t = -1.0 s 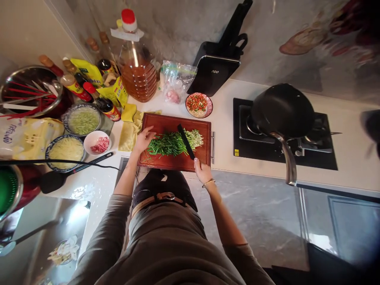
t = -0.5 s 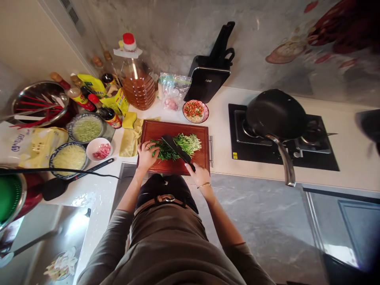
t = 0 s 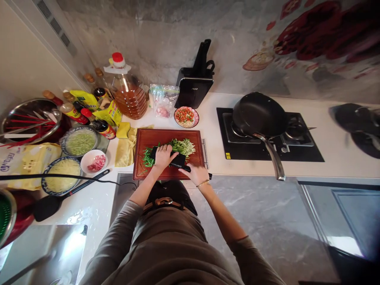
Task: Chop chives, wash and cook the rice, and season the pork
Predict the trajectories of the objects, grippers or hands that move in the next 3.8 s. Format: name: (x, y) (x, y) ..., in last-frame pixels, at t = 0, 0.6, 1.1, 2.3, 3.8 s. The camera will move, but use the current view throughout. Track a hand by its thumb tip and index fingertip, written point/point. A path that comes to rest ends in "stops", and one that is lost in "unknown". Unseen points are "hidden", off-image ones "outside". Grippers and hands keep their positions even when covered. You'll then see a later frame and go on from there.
black cleaver: (176, 161) (181, 140) (161, 139) (169, 133) (169, 133)
dish drawer: hidden hidden hidden (247, 175) (254, 191)
left hand: (176, 152)/(171, 151) (158, 153)/(158, 156) (166, 157)/(166, 156) (236, 182)/(235, 181) (246, 193)/(246, 190)
right hand: (180, 169)/(188, 168) (190, 150)/(193, 147) (174, 137)/(173, 135) (246, 174)/(249, 176) (252, 201)/(255, 204)

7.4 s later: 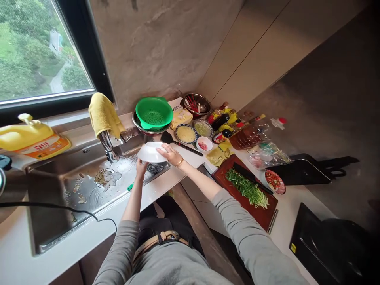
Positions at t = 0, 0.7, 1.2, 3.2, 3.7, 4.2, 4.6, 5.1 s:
chopped chives: (248, 188) (248, 188) (248, 188) (258, 179) (252, 173) (252, 172) (250, 171) (255, 173)
pink-rimmed shallow bowl: (153, 153) (154, 159) (168, 148) hidden hidden (244, 172) stops
left hand: (150, 158)/(144, 152) (142, 157)/(143, 151) (158, 155)/(162, 143) unknown
right hand: (163, 153)/(155, 150) (165, 152)/(161, 149) (179, 157)/(181, 152) (255, 185)/(258, 177) (256, 178)/(252, 165) (256, 173)/(253, 164) (256, 178)/(251, 177) (255, 174)/(254, 169)

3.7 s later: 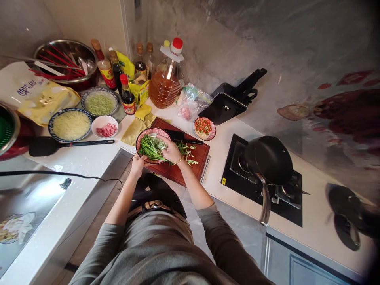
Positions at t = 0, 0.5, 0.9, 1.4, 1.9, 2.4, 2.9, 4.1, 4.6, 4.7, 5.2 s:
chopped chives: (153, 147) (151, 147) (151, 147) (152, 148) (139, 149) (136, 155) (149, 154) (148, 151) (147, 153) (147, 152) (140, 151)
pink-rimmed shallow bowl: hidden (153, 146) (154, 145) (153, 147) (140, 147) (137, 153) (149, 153) (153, 150) (151, 151) (151, 151) (139, 150)
right hand: (161, 150)/(153, 136) (158, 145)/(153, 135) (161, 149)/(154, 153) (154, 148)/(153, 142) (163, 153)/(177, 141) (161, 153)/(163, 146) (171, 150)/(171, 143) (155, 153)/(146, 142) (148, 151)/(144, 149) (149, 153)/(145, 144) (189, 156)/(194, 154)

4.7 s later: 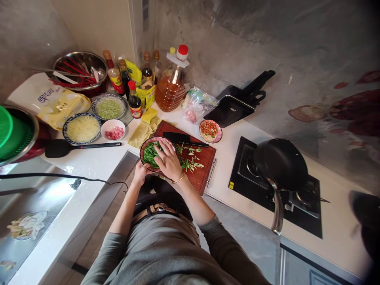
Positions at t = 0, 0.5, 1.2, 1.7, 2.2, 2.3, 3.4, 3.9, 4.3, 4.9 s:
chopped chives: (153, 154) (146, 154) (140, 153) (133, 156) (138, 156) (139, 156) (149, 157) (151, 155) (147, 156) (131, 156)
pink-rimmed shallow bowl: (157, 154) (145, 153) (140, 152) (132, 155) (138, 155) (139, 155) (149, 157) (155, 156) (151, 155) (131, 156)
left hand: (151, 165)/(150, 160) (141, 165)/(140, 162) (136, 165)/(134, 163) (131, 168)/(129, 166) (135, 167)/(132, 166) (136, 167)/(134, 166) (144, 169)/(142, 165) (150, 167)/(148, 163) (147, 167)/(146, 163) (129, 168)/(126, 168)
right hand: (155, 155)/(151, 147) (194, 159)/(200, 157) (177, 150)/(179, 146) (158, 151)/(155, 146) (169, 148)/(176, 144) (169, 149)/(170, 145) (174, 149)/(172, 146) (150, 156)/(151, 142) (147, 160)/(143, 150) (164, 156)/(165, 149)

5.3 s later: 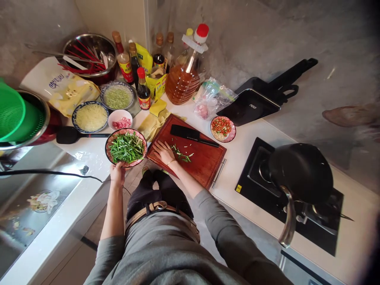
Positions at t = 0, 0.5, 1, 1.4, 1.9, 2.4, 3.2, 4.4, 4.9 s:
chopped chives: (126, 148) (139, 146) (144, 146) (146, 149) (152, 151) (140, 149) (154, 148) (133, 148) (136, 149)
pink-rimmed shallow bowl: (126, 147) (139, 146) (144, 146) (146, 148) (152, 151) (140, 149) (154, 147) (133, 148) (136, 148)
left hand: (125, 161)/(123, 161) (136, 158)/(133, 157) (140, 158)/(137, 156) (142, 160)/(139, 158) (146, 162)/(145, 158) (136, 160)/(134, 159) (150, 159)/(149, 155) (131, 161)/(129, 160) (133, 161)/(131, 160)
right hand: (156, 151)/(153, 146) (175, 155)/(182, 146) (177, 162)/(179, 151) (177, 155)/(173, 153) (162, 149)/(160, 138) (167, 159)/(165, 152) (161, 146)/(157, 136) (176, 158)/(173, 157) (171, 146)/(170, 147)

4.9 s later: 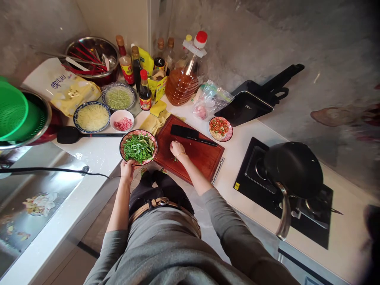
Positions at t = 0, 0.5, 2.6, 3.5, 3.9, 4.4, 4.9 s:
black cleaver: (189, 134) (189, 134) (190, 135) (193, 155) (197, 160) (176, 174) (93, 189)
wooden cutting board: (187, 150) (187, 150) hidden (181, 155) (188, 162) (170, 177) (90, 199)
chopped chives: (138, 148) (145, 148) (149, 123) stops
pink-rimmed shallow bowl: (138, 147) (145, 147) (148, 123) stops
right hand: (172, 146)/(171, 147) (173, 158)/(174, 154) (200, 144)/(198, 137) (221, 167)/(220, 168) (226, 173)/(225, 175) (208, 185)/(209, 189) (121, 187)/(123, 191)

